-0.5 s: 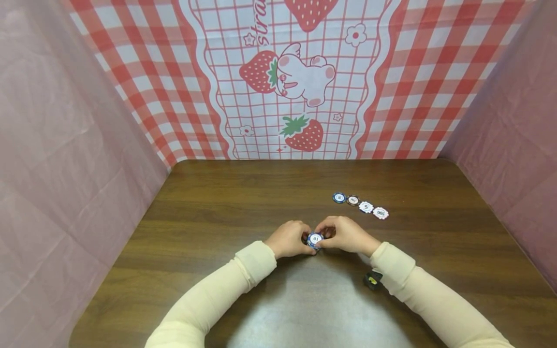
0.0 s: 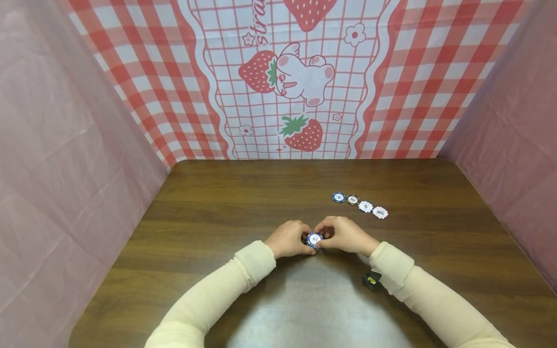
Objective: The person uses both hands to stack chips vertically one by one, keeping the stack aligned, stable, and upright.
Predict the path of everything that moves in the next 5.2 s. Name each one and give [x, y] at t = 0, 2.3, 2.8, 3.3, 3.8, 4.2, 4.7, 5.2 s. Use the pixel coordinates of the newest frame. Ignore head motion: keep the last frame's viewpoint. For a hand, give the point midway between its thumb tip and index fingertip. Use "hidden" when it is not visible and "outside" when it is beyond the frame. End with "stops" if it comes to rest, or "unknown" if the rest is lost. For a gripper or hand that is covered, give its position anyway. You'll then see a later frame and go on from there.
right hand: [319, 240] [392, 204] [391, 208] [390, 211] stops

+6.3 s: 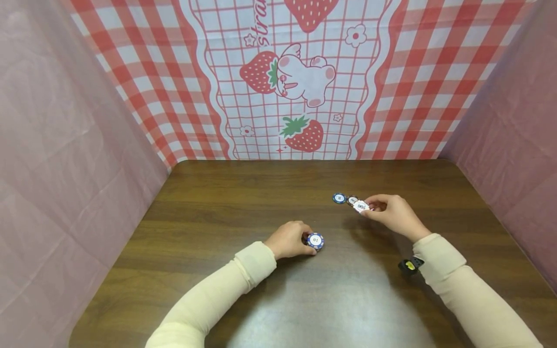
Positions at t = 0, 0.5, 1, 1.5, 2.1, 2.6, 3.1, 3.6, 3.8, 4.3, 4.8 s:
white and purple poker chip: [361, 207] [338, 213] [323, 224] [316, 234] [313, 239] stops
right hand: [368, 209] [345, 215] [330, 226] [323, 235] [321, 240] [322, 240] [322, 239] [324, 235] [329, 224] [354, 202] [370, 199]

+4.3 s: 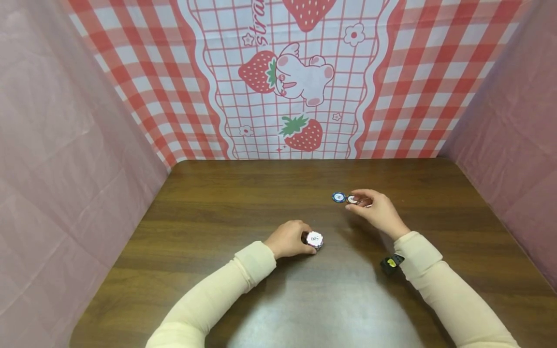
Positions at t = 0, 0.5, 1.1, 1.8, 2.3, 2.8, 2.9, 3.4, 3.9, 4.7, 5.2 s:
white poker chip marked 5: [365, 206] [365, 206] [365, 206] [365, 206] [365, 206] [363, 205] [363, 205] [357, 202] [345, 202] [325, 218] [317, 232]
right hand: [353, 201] [369, 198] [370, 204] [370, 206] [369, 207] [369, 206] [369, 206] [363, 203] [350, 204] [329, 220] [323, 231]

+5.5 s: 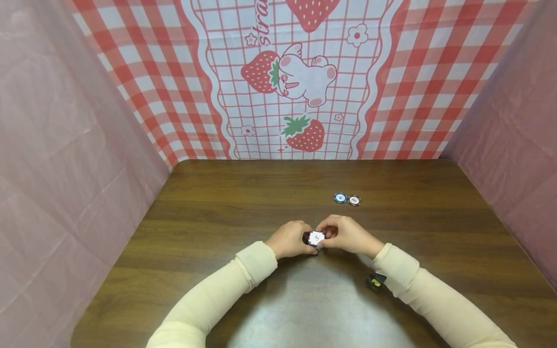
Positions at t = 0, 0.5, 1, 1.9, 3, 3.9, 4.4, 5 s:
right hand: [322, 238] [322, 239] [325, 226] [353, 192] [359, 195] [359, 201] stops

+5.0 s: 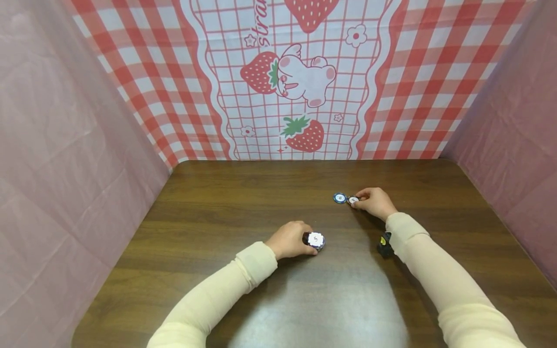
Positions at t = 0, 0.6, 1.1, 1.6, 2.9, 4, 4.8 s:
black poker chip: [353, 200] [347, 199] [339, 201] [331, 213] [316, 238] stops
right hand: [359, 201] [353, 199] [345, 203] [336, 215] [321, 239] [326, 214] [340, 192]

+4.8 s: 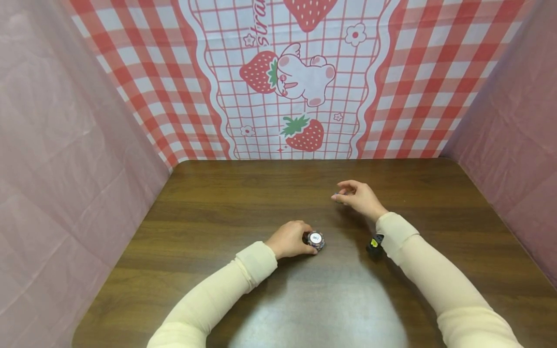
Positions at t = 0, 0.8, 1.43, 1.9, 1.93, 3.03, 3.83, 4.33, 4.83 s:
light blue poker chip: hidden [339, 197] [339, 197] [339, 197] [339, 197] [335, 200] [332, 207] [323, 223] [317, 235]
right hand: [340, 191] [345, 195] [345, 198] [345, 197] [345, 197] [341, 200] [337, 209] [329, 224] [323, 235]

